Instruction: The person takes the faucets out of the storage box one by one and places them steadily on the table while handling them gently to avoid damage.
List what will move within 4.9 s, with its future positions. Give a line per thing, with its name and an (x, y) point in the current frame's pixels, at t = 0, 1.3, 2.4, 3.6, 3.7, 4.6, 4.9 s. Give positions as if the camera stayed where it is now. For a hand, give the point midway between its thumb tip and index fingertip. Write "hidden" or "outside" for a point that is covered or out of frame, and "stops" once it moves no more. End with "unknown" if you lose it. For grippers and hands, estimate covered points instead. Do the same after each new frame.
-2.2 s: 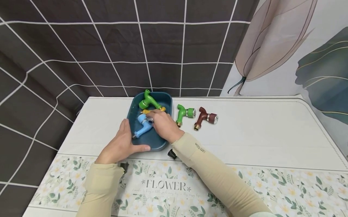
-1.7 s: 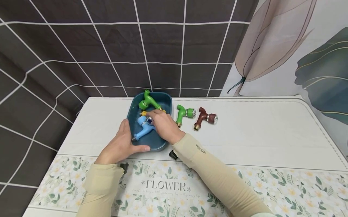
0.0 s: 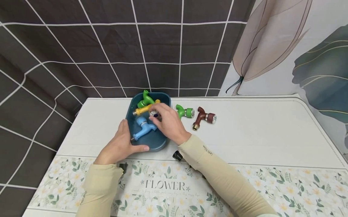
yellow faucet: (148, 108) (155, 107) (163, 108) (180, 110) (180, 109) (198, 110) (204, 110)
right hand: (151, 115) (161, 112) (172, 111) (191, 112) (192, 112) (210, 113) (216, 115)

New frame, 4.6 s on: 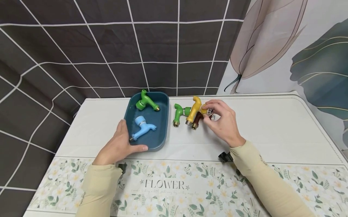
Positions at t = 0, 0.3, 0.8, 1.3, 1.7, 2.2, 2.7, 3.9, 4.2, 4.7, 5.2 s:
yellow faucet: (196, 108) (202, 109) (211, 110) (219, 112) (222, 114) (222, 116) (222, 117) stops
right hand: (208, 112) (214, 113) (224, 114) (231, 117) (235, 118) (235, 119) (235, 120) (235, 121) (234, 121) (234, 121) (233, 117)

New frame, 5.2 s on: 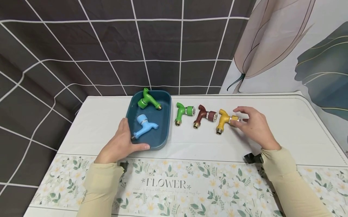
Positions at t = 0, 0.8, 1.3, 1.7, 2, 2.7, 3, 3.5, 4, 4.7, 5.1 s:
right hand: (236, 117) (219, 114) (203, 114) (188, 115) (179, 115) (162, 114) (160, 113) (153, 113) (149, 112) (144, 113) (142, 116)

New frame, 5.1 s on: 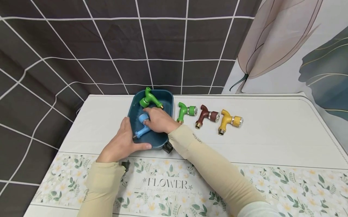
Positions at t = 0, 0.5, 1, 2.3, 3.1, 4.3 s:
right hand: (144, 116) (142, 122) (143, 123) (139, 122) (138, 127) (147, 115)

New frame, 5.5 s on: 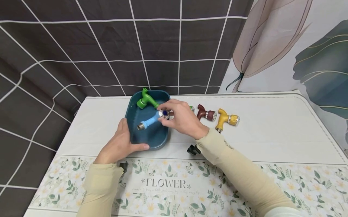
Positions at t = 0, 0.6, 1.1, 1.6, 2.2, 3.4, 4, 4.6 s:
light blue faucet: (155, 118) (162, 116) (171, 117) (176, 120) (179, 126) (183, 135) stops
right hand: (160, 115) (171, 114) (181, 116) (187, 121) (192, 129) (195, 138) (196, 140) (198, 140)

